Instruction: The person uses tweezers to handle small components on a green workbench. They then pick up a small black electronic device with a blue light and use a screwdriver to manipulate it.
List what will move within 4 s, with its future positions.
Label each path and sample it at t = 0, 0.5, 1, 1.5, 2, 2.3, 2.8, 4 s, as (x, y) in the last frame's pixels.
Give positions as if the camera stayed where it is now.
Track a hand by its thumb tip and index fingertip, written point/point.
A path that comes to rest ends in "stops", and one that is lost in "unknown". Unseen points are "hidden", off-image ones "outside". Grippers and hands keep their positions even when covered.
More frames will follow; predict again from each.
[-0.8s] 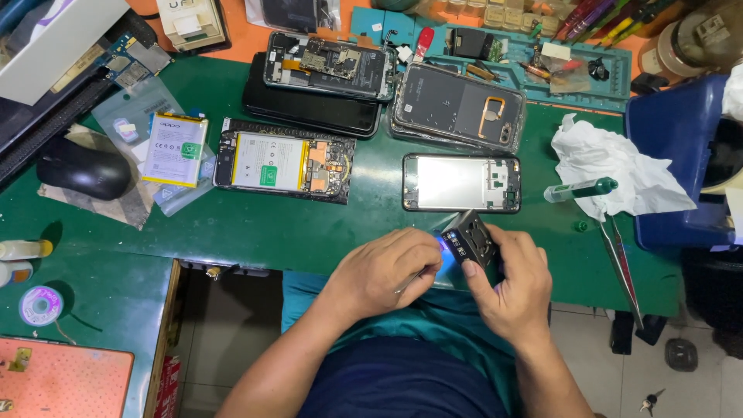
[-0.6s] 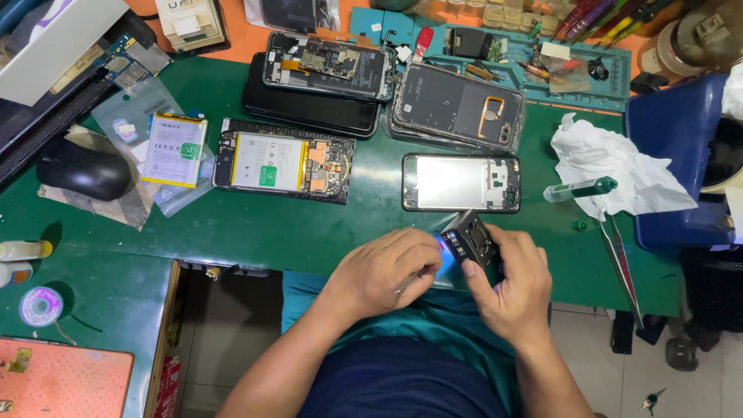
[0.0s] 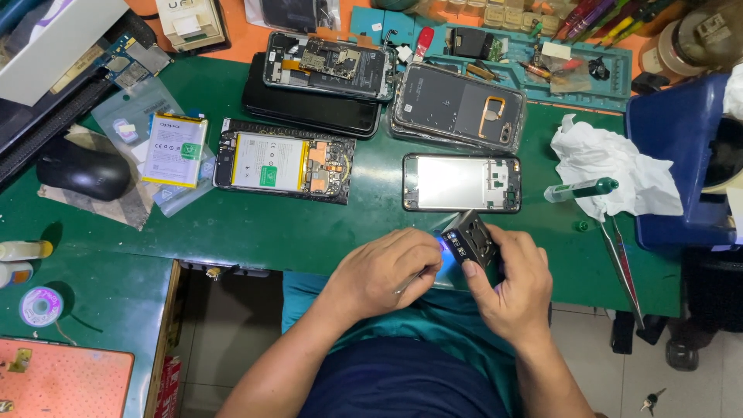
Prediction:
small black device with blue light: (469, 240) (469, 240) (469, 240) (473, 241) (472, 241) (472, 240) (470, 241) (450, 290)
thin flat metal tool: (410, 282) (410, 282) (410, 282) (410, 283) (409, 285) (409, 285) (409, 285) (423, 329)
left hand: (439, 267)/(443, 261) (437, 266)/(443, 260) (439, 265)/(443, 261) (439, 267)/(443, 261) (436, 267)/(443, 261) (435, 268)/(441, 262) (435, 267)/(444, 261) (439, 356)/(426, 260)
right hand: (461, 262)/(482, 227) (461, 262)/(482, 227) (461, 261)/(481, 228) (468, 262)/(483, 226) (466, 263)/(483, 225) (467, 263)/(483, 227) (464, 263)/(481, 228) (465, 314)/(454, 268)

